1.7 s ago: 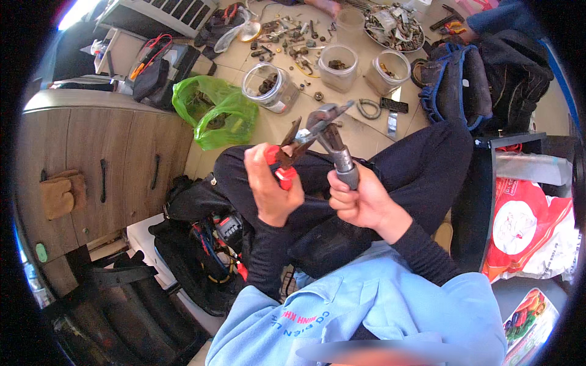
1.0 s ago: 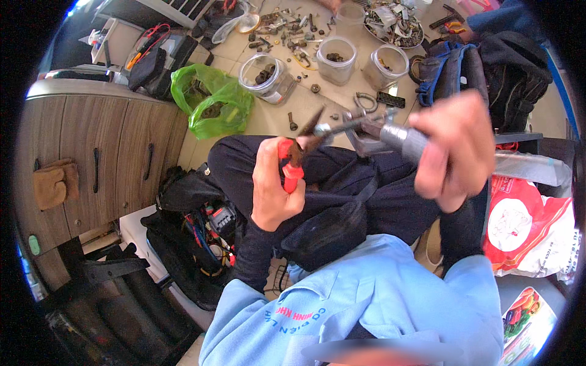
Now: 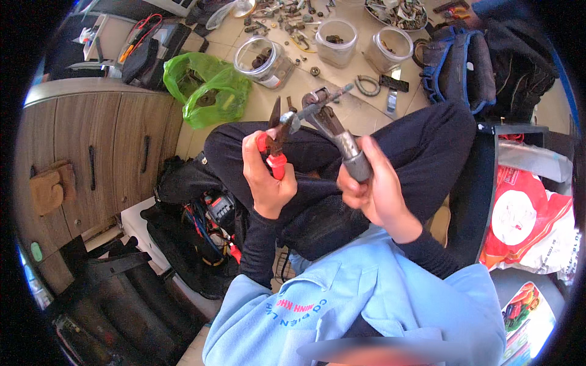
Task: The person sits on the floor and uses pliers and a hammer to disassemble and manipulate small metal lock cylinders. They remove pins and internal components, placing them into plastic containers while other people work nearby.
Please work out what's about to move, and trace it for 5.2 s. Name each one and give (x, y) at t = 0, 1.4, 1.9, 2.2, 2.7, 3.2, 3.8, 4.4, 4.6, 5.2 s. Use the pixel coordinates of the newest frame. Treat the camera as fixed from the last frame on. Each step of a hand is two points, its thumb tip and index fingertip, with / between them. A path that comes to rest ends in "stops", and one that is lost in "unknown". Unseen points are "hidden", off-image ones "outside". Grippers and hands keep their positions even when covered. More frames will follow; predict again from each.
red-handled long-nose pliers: (275, 149) (300, 165) (300, 166) (279, 158) (281, 159) (277, 139) (328, 154) (337, 145) (344, 145) (293, 90)
grey-handled metal pipe cutter: (338, 133) (358, 161) (394, 133) (331, 145) (350, 142) (409, 111) (354, 115) (374, 107) (381, 89) (315, 7)
thin grey pipe section: (307, 112) (331, 145) (349, 152) (310, 140) (316, 136) (292, 109) (337, 131) (353, 123) (354, 97) (300, 23)
silver flare nut: (290, 122) hidden (330, 153) (286, 140) (295, 144) (275, 115) (329, 131) (341, 123) (344, 100) hidden
grey pipe offcut: (343, 90) (359, 122) (365, 134) (368, 141) hidden hidden hidden (351, 87) stops
left hand: (280, 164)/(263, 132) (299, 167)/(287, 143) (293, 187)/(293, 146) (296, 187)/(280, 143) (294, 173)/(276, 143) (299, 173)/(299, 142) (307, 205)/(359, 166) (328, 188)/(341, 146) (338, 189)/(347, 145) (303, 110)/(297, 87)
right hand: (360, 147)/(348, 152) (373, 161)/(369, 181) (382, 53)/(386, 73) (312, 141)/(310, 161) (335, 164)/(361, 198) (426, 119)/(403, 140) (351, 128)/(345, 127) (359, 125)/(358, 117) (357, 104)/(358, 94) (309, 19)/(311, 24)

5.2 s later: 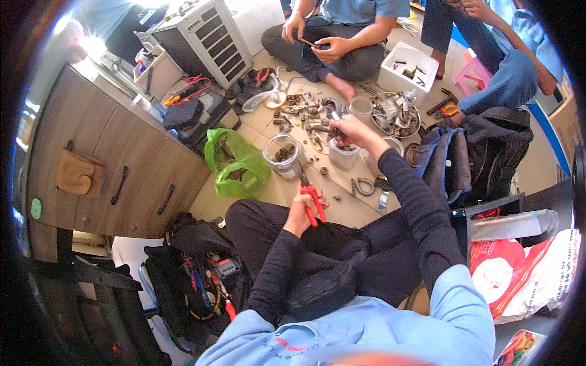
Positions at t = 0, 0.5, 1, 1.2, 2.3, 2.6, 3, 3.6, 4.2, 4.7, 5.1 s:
red-handled long-nose pliers: (306, 184) (317, 186) (299, 187) (313, 187) (305, 188) (300, 187) (300, 186) (321, 186) (303, 186) (270, 196) (285, 191)
grey-handled metal pipe cutter: (335, 119) (324, 113) (320, 122) (320, 122) hidden hidden hidden hidden hidden hidden hidden
thin grey pipe section: (320, 128) (323, 149) (325, 173) (319, 190) (428, 82) hidden hidden hidden hidden hidden hidden
silver flare nut: hidden hidden (337, 173) (328, 191) (322, 189) (317, 188) (318, 186) (338, 192) (328, 184) (282, 152) hidden
grey pipe offcut: (352, 187) (352, 187) (352, 187) (352, 187) (352, 187) (352, 187) (350, 179) (430, 66) hidden hidden hidden
left hand: (312, 202)/(310, 182) (323, 205)/(322, 186) (313, 183)/(312, 173) (328, 194)/(325, 180) (322, 188)/(318, 181) (315, 189)/(311, 182) (314, 187)/(311, 180) (332, 195)/(327, 187) (317, 187)/(314, 179) (281, 192)/(274, 185) (296, 191)/(292, 186)
right hand: (328, 126)/(329, 130) (324, 118)/(327, 122) (333, 177)/(336, 168) (334, 193)/(332, 185) (429, 74)/(429, 73) (363, 164)/(364, 161) (351, 189)/(349, 187) (413, 76)/(423, 74) (333, 179)/(324, 179) (280, 150)/(277, 148) (327, 133)/(324, 129)

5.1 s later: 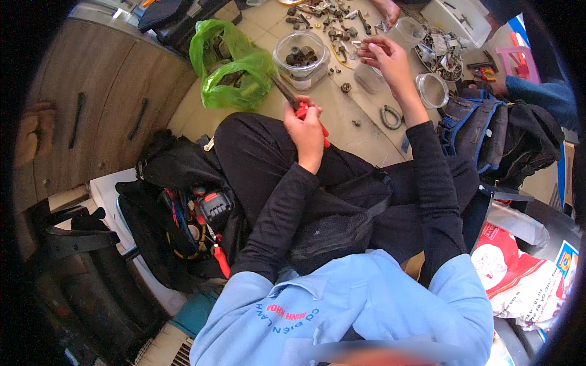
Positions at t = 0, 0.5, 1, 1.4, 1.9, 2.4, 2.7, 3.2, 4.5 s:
red-handled long-nose pliers: (297, 105) (307, 108) (308, 107) (304, 108) (301, 108) (312, 106) (304, 109) (254, 110) (266, 105)
small brass fitting: (356, 123) (356, 123) (356, 123) (356, 123) (356, 123) (356, 123) (356, 123) (339, 124) (459, 119)
small thin metal piece: hidden (330, 70) (345, 77) (364, 70) (416, 85) (480, 62) hidden hidden hidden
left hand: (311, 107)/(306, 100) (321, 110)/(317, 104) (321, 110)/(317, 103) (320, 110)/(315, 102) (317, 111)/(311, 104) (319, 112)/(314, 103) (318, 107)/(312, 101) (276, 108)/(266, 100) (286, 107)/(279, 99)
right hand: (365, 45)/(359, 39) (334, 73)/(329, 66) (343, 79)/(342, 71) (373, 72)/(365, 63) (426, 84)/(420, 79) (473, 52)/(468, 53) (483, 56)/(479, 55) (349, 132)/(340, 125) (467, 131)/(457, 111)

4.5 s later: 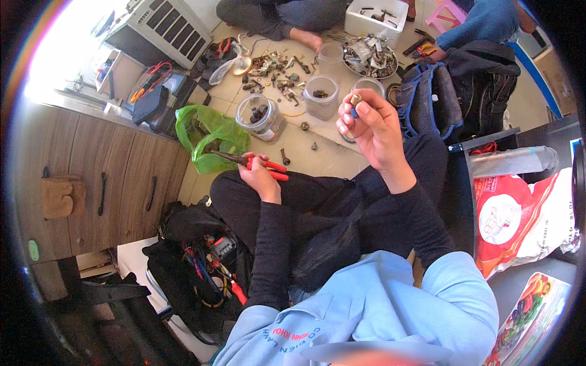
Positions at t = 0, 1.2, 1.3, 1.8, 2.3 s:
red-handled long-nose pliers: (244, 161) (271, 153) (288, 148) (309, 164) (315, 160)
dark pipe stub with nut: (285, 156) (309, 131) (335, 107) (385, 65) hidden
left hand: (259, 158)/(252, 154) (283, 153)/(280, 147) (296, 153)/(294, 145) (304, 171)/(309, 161) (310, 163)/(313, 153)
right hand: (362, 106)/(348, 97) (309, 126)/(307, 129) (333, 102)/(329, 103) (380, 71)/(382, 72) (345, 98)/(346, 100)

